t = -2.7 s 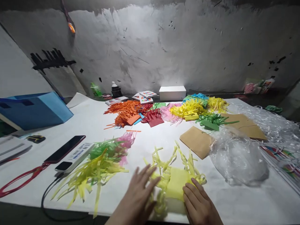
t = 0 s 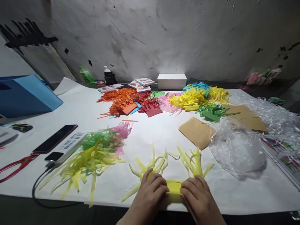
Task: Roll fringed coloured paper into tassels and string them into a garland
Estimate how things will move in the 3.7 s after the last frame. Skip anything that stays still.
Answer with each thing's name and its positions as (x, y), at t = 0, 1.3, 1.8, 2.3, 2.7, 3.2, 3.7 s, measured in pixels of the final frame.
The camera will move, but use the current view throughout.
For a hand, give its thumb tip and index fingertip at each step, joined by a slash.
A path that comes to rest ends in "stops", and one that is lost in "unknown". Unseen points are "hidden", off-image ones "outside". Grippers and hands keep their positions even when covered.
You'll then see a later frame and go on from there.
yellow fringed paper: (174, 187) (175, 202) (175, 204) (176, 203) (177, 209) (177, 206) (195, 214)
left hand: (166, 187)/(169, 193) (168, 202)/(171, 209) (169, 202)/(170, 209) (170, 193)/(171, 202) (170, 205)/(170, 214) (170, 199)/(172, 206) outside
right hand: (186, 192)/(179, 194) (186, 207)/(183, 203) (184, 208)/(180, 208) (192, 207)/(182, 202) (190, 212)/(184, 216) (189, 209)/(181, 205) outside

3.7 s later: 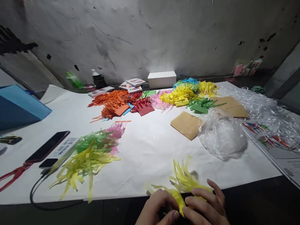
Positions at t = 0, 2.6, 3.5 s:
yellow fringed paper: (182, 193) hidden (204, 183)

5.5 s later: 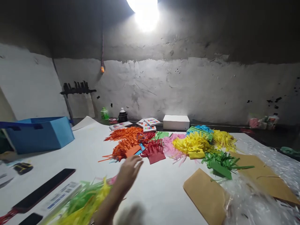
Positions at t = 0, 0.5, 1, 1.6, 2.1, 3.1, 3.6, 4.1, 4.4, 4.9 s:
pink fringed paper: (172, 148) (175, 145) (166, 223) outside outside outside outside outside outside outside
left hand: (141, 161)/(142, 160) (173, 142)/(172, 140) (189, 221)/outside outside outside outside outside outside outside outside

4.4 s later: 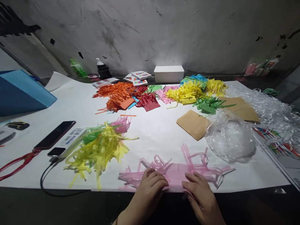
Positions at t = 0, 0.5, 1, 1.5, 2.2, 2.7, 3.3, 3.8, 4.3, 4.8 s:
pink fringed paper: (175, 176) (175, 172) (171, 171) (173, 176) (169, 178) (169, 176) (172, 185) (172, 185) (173, 188) (172, 187)
left hand: (165, 183)/(170, 188) (162, 165)/(162, 171) (161, 165)/(161, 169) (166, 176)/(170, 181) (150, 183)/(161, 168) (158, 175)/(160, 181) (166, 189)/(166, 190) (161, 182)/(163, 187) (163, 188)/(165, 194) (166, 184)/(169, 189)
right hand: (189, 191)/(184, 186) (185, 166)/(185, 170) (180, 179)/(174, 175) (183, 180)/(174, 176) (186, 181)/(176, 175) (185, 176)/(181, 178) (183, 189)/(179, 189) (185, 182)/(182, 186) (185, 190)/(181, 193) (183, 190)/(175, 186)

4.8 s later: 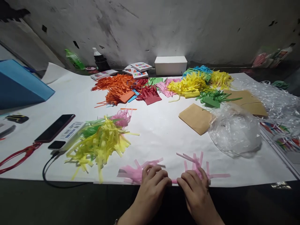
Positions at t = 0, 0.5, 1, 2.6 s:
pink fringed paper: (174, 181) (175, 184) (175, 181) (221, 220)
left hand: (168, 178)/(172, 183) (169, 183)/(173, 188) (170, 178)/(173, 183) (222, 211)/(213, 200)
right hand: (185, 184)/(177, 180) (186, 187)/(179, 185) (181, 184)/(176, 182) (227, 216)/(223, 214)

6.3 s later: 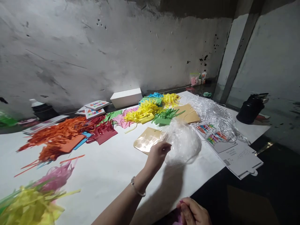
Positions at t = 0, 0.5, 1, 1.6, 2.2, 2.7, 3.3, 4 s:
left hand: (169, 149)/(172, 148) (147, 211)/(146, 206) outside outside outside outside outside outside

